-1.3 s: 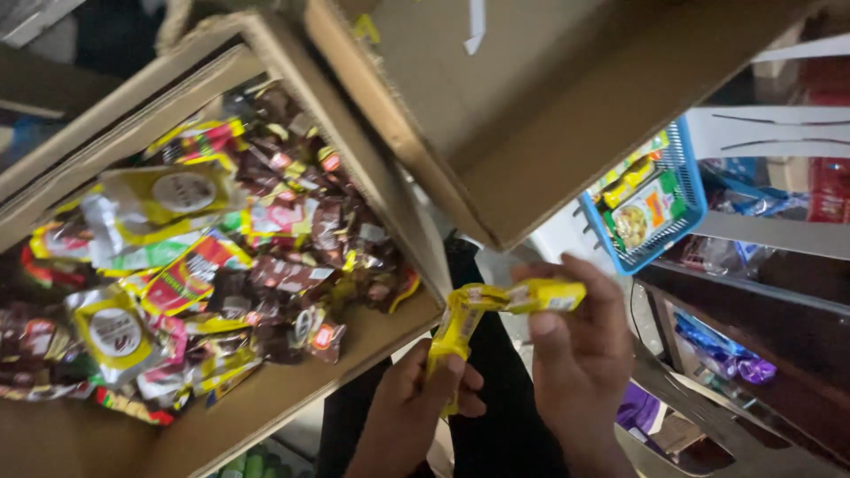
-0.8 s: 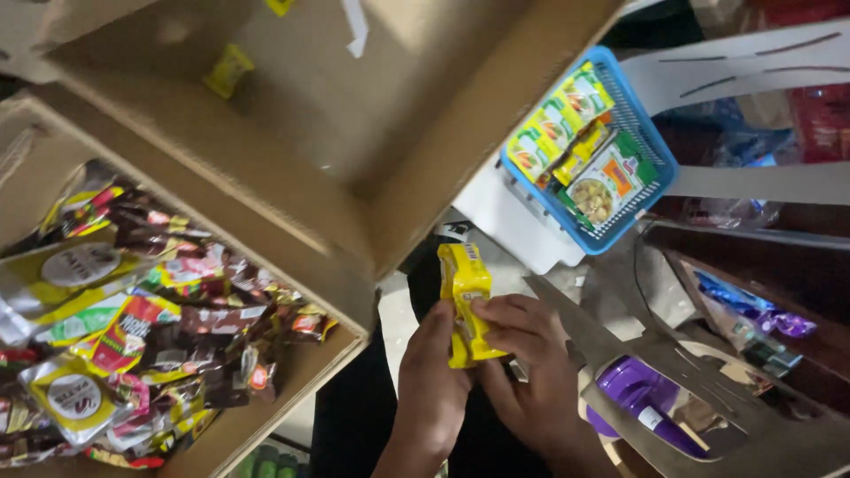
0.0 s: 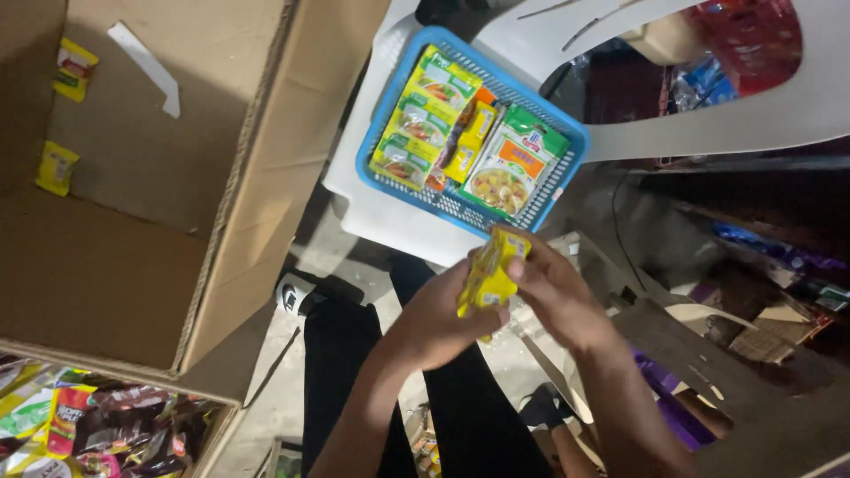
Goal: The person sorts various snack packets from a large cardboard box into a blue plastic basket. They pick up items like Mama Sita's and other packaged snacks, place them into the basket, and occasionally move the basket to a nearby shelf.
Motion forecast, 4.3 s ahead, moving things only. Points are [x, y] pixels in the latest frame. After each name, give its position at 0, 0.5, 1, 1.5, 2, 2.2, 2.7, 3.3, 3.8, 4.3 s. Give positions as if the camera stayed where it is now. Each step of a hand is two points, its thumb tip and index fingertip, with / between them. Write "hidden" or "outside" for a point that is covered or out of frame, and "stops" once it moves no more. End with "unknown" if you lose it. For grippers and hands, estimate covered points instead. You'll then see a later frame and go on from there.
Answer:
strip of yellow seasoning sachets: [493, 272] [469, 127] [459, 114] [460, 110] [466, 107] [448, 106] stops
bunch of dark brown sauce sachets: [153, 409] [153, 409] [153, 409] [153, 409] [153, 409] [153, 409] [153, 409] [145, 338] [156, 403] [164, 436]
left hand: [500, 309]/[495, 285] [472, 159]/[445, 139] [469, 154]/[428, 121] [463, 152]/[436, 129] [451, 160]/[432, 133] [453, 192]/[423, 155] [270, 411]/[243, 392] [111, 361]/[50, 362] [104, 448]/[54, 450] [120, 476]/outside
right hand: [512, 262]/[495, 237] [487, 120]/[486, 107] [471, 119]/[479, 79] [460, 114]/[479, 79] [460, 116]/[482, 69] [460, 148]/[481, 109] [247, 381]/[238, 369] [56, 455]/[45, 433] [43, 420]/[28, 411] [63, 386]/[41, 357]

